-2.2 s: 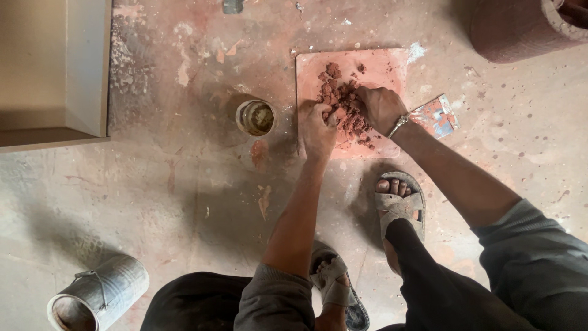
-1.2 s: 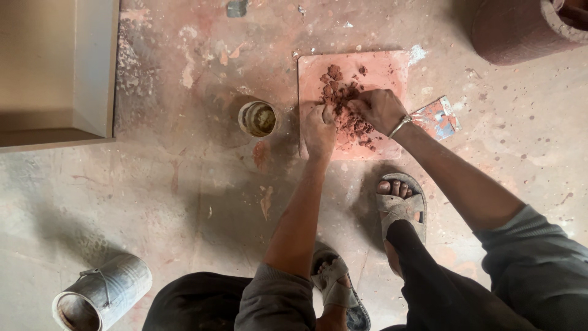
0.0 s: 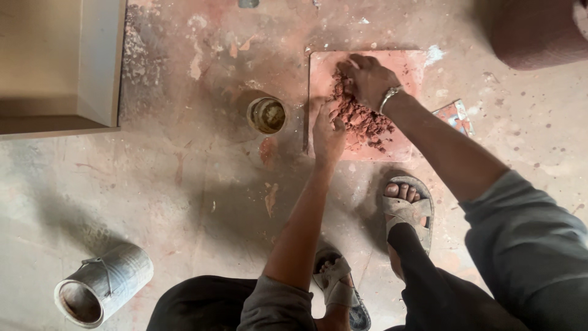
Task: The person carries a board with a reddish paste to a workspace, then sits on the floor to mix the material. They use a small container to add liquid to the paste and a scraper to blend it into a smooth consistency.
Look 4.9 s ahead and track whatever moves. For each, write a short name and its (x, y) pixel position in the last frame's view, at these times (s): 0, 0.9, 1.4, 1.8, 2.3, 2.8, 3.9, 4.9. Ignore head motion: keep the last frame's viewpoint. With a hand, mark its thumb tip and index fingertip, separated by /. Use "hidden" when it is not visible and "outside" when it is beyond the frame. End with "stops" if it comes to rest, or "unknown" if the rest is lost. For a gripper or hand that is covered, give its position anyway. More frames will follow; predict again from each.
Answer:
left hand: (339, 113)/(334, 92) (335, 126)/(338, 114) (342, 130)/(343, 122) (340, 132)/(342, 121) (340, 131)/(342, 122) (358, 127)/(346, 110) (353, 110)/(348, 108) (347, 111)/(348, 105)
right hand: (342, 87)/(333, 63) (366, 130)/(364, 88) (372, 99)/(364, 91) (373, 91)/(371, 89) (369, 107)/(362, 89) (362, 110)/(355, 100) (366, 102)/(369, 102) (364, 100)/(363, 91)

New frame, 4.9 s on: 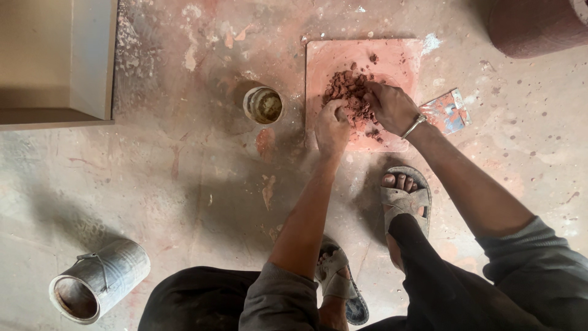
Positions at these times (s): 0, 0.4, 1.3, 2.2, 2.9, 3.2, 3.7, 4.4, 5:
small round container: (263, 105) (263, 105) (263, 105) (263, 106) (309, 105) (318, 107) (329, 109) (337, 109) (330, 104)
lumpy reddish paste: (352, 96) (352, 97) (347, 99) (351, 102) (354, 103) (356, 104) (359, 105) (365, 103) (359, 103)
left hand: (345, 102)/(346, 96) (340, 110)/(337, 96) (331, 119)/(329, 108) (289, 99)/(236, 106) (323, 112)/(284, 92) (327, 121)/(296, 92) (333, 132)/(313, 94) (340, 134)/(322, 94) (333, 128)/(312, 90)
right hand: (362, 89)/(361, 81) (365, 92)/(360, 85) (358, 110)/(352, 79) (359, 89)/(357, 87) (358, 90)/(362, 84) (370, 89)/(358, 82) (372, 85)/(360, 82) (390, 83)/(384, 77) (394, 82)/(389, 75)

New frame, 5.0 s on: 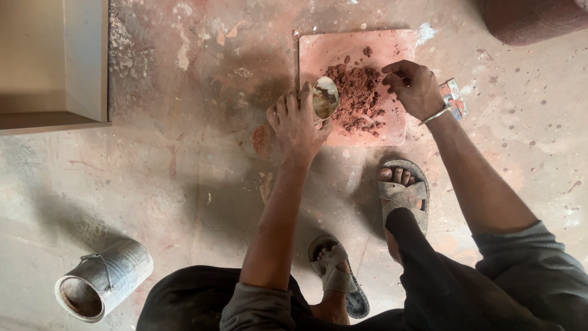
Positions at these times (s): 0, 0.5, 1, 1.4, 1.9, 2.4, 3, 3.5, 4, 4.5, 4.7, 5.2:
small round container: (323, 98) (324, 98) (270, 97) (260, 101) stops
paint-stained metal scraper: (453, 98) (453, 98) (434, 100) (437, 101) (438, 103) (395, 133) (380, 118) (376, 131) (379, 128) (377, 127) (377, 130) (363, 126)
left hand: (327, 123)/(304, 85) (328, 123)/(303, 86) (293, 97)/(251, 88) (284, 99)/(233, 95) (330, 118)/(314, 86) (336, 130)/(317, 98) (331, 129)/(316, 100) (338, 138)/(319, 104) (332, 133)/(314, 98) stops
right hand: (388, 73)/(383, 67) (407, 69)/(402, 65) (421, 119)/(454, 83) (423, 109)/(463, 83) (446, 100)/(457, 95) (395, 131)/(402, 128) (395, 117)/(397, 110) (386, 130)/(391, 127) (386, 131)/(392, 126) (386, 133)/(392, 128) (382, 132)/(388, 127) (368, 120)/(376, 115)

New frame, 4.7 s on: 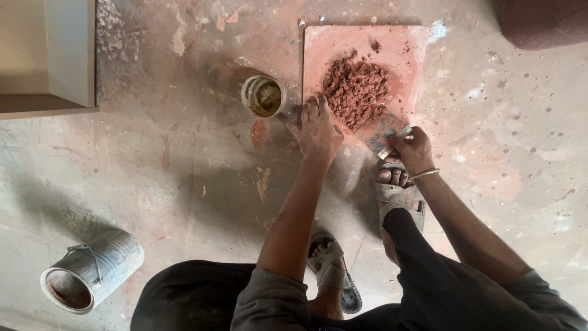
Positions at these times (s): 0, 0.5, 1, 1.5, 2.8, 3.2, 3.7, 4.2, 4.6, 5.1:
paint-stained metal scraper: (385, 132) (372, 127) (374, 104) (417, 88) (401, 91) (383, 112) (383, 79) (351, 70) (352, 76) (360, 70)
lumpy reddish paste: (356, 91) (355, 89) (351, 87) (359, 88) (351, 88) (348, 89) stops
right hand: (386, 131)/(392, 126) (373, 118)/(381, 113) (377, 97)/(387, 87) (426, 75)/(425, 72) (414, 83)/(405, 77) (387, 103)/(388, 97) (388, 69)/(384, 68) (357, 63)/(361, 57) (365, 71)/(357, 59) (352, 66)/(364, 61)

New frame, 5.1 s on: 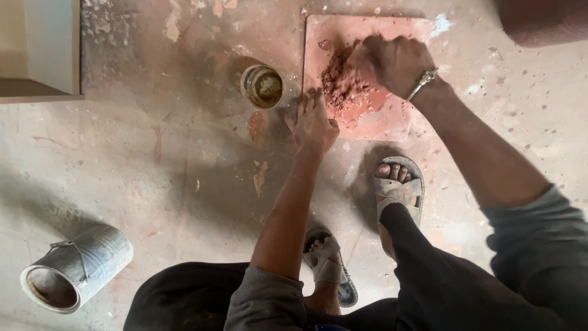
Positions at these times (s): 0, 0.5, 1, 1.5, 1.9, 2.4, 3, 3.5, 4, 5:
paint-stained metal scraper: (361, 63) (362, 67) (377, 75) (376, 74) (364, 80) (434, 76) (424, 85) (399, 97) (379, 75) (408, 106)
right hand: (353, 59)/(365, 54) (356, 61)/(364, 49) (382, 62)/(390, 72) (387, 72)/(378, 65) (372, 90)/(362, 85) (450, 59)/(447, 64) (431, 79)/(433, 79) (401, 88)/(403, 87) (385, 70)/(385, 66) (414, 97)/(412, 94)

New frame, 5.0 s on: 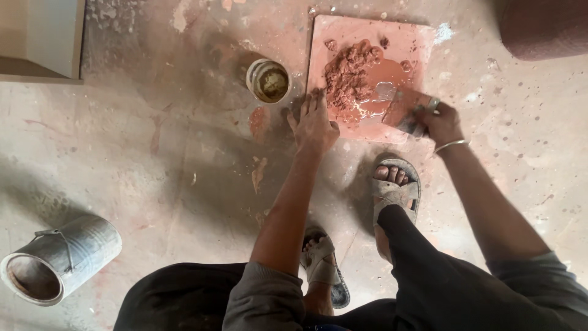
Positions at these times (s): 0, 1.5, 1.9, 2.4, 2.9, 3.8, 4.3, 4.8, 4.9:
paint-stained metal scraper: (409, 111) (349, 73) (354, 66) (372, 48) (364, 62) (360, 76) (410, 55) (371, 43) (357, 49)
right hand: (415, 102)/(414, 100) (362, 71)/(360, 66) (356, 59)/(360, 53) (366, 45)/(371, 40) (366, 48)/(380, 41) (372, 87)/(359, 72) (420, 47)/(419, 44) (377, 28)/(369, 20) (363, 40)/(354, 33)

